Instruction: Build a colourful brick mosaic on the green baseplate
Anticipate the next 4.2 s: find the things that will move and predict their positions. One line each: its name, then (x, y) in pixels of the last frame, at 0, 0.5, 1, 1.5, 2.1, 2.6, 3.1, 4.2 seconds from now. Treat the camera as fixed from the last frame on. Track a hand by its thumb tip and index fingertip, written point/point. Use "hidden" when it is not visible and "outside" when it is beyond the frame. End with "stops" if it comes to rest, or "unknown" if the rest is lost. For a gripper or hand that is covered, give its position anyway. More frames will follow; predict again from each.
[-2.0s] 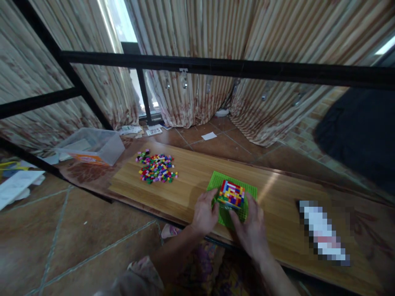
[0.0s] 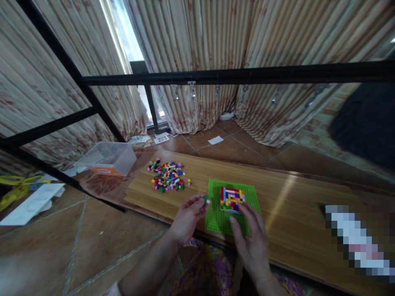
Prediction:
small white brick: (209, 201) (227, 223) (223, 223) (223, 219) (254, 215) (261, 223) (259, 223) (253, 219)
small green brick: (205, 198) (210, 206) (215, 213) (220, 221) (213, 208) (224, 202) stops
left hand: (206, 197)/(206, 197) (228, 220)/(226, 218) (223, 222)/(221, 219) (220, 217)/(219, 216) (217, 209)/(215, 208) (223, 203)/(224, 201) (222, 203)/(227, 201) (217, 199)/(217, 197)
right hand: (231, 219)/(237, 204) (228, 227)/(224, 223) (226, 227)/(221, 226) (226, 222)/(223, 221) (255, 217)/(256, 218) (262, 224)/(262, 226) (260, 224)/(261, 226) (254, 221)/(253, 221)

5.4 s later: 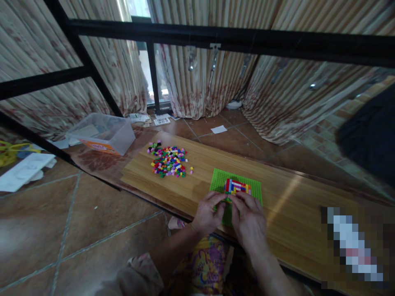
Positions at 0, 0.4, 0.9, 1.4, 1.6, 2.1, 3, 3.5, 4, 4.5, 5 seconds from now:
small yellow brick: (191, 169) (191, 169) (191, 169) (191, 164) (198, 173) (231, 215) (230, 212) hidden hidden hidden hidden
small pink brick: (191, 173) (191, 173) hidden hidden hidden (230, 220) hidden hidden hidden hidden (225, 211)
left hand: (223, 204)/(231, 198) (222, 204)/(231, 199) (191, 173)/(192, 168) (191, 173)/(195, 172) (205, 186)/(207, 186) (232, 218)/(231, 211) (227, 213)/(226, 208) (223, 207)/(226, 194) (224, 211)/(228, 193) (222, 210)/(223, 195) (229, 211)/(224, 200)
right hand: (234, 203)/(228, 196) (234, 205)/(228, 197) (242, 224)/(238, 214) (248, 235)/(242, 225) (244, 232)/(238, 223) (237, 222)/(231, 211) (232, 215)/(230, 211) (228, 199)/(227, 194) (229, 203)/(226, 195) (231, 204)/(228, 195) (228, 217)/(225, 210)

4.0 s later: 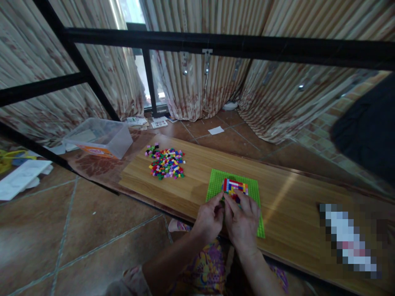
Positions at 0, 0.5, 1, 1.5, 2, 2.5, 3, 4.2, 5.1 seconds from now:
left hand: (223, 210)/(226, 193) (221, 210)/(222, 195) (227, 210)/(223, 199) (226, 214)/(221, 201) (224, 212)/(229, 199) (225, 213)/(227, 199) (225, 214)/(227, 199) (181, 189)/(185, 184) (190, 181)/(194, 182)
right hand: (228, 203)/(224, 195) (229, 203)/(226, 195) (227, 216)/(224, 209) (223, 215)/(220, 213) (229, 200)/(226, 197) (231, 204)/(226, 197) (231, 205)/(225, 196) (262, 222)/(260, 214) (258, 221)/(256, 214)

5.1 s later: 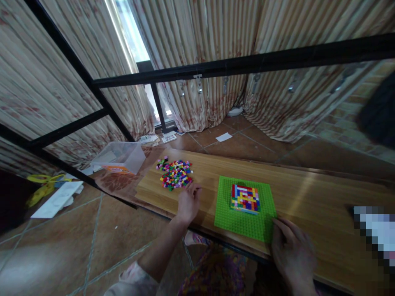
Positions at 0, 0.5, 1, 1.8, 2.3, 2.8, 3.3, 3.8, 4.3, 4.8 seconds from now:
left hand: (199, 189)/(203, 190) (228, 205)/(233, 202) (230, 204)/(237, 204) (233, 208)/(240, 205) (227, 205)/(231, 194) (238, 184)/(241, 180) (239, 188)/(243, 182) (232, 195)/(235, 188) (228, 193)/(230, 187) (218, 191)/(224, 183)
right hand: (275, 228)/(272, 222) (275, 227)/(272, 221) (275, 227)/(272, 221) (275, 229)/(271, 221) (274, 228)/(270, 221) (263, 193)/(261, 186) (255, 191)/(250, 183) (249, 198)/(244, 189) (242, 196)/(238, 188) (223, 191)/(225, 181)

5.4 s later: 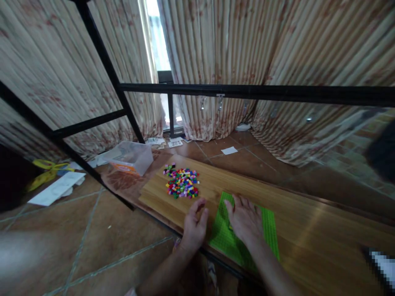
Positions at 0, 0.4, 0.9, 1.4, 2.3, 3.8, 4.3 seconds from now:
small white brick: hidden hidden hidden hidden (192, 186) (239, 199) (238, 199)
left hand: (206, 208)/(205, 201) (157, 186)/(160, 180) (160, 185)/(164, 182) (160, 186)/(164, 182) (159, 185)/(163, 183) stops
right hand: (226, 201)/(233, 195) (231, 199)/(237, 195) (191, 175)/(190, 172) (191, 185)/(188, 181) (193, 185)/(194, 188) (242, 200)/(235, 199) (240, 200)/(236, 199)

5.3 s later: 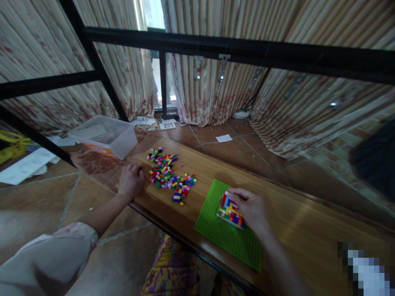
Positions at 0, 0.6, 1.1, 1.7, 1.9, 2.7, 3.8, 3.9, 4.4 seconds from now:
small yellow brick: (181, 203) (181, 203) hidden hidden hidden (237, 197) hidden hidden hidden
right hand: (229, 193)/(226, 192) (205, 200)/(201, 198) (176, 204)/(174, 197) (182, 205)/(180, 208) (189, 211)/(186, 214) (238, 197)/(236, 196) (235, 199)/(233, 197) (236, 199)/(236, 195) (191, 183)/(184, 183)

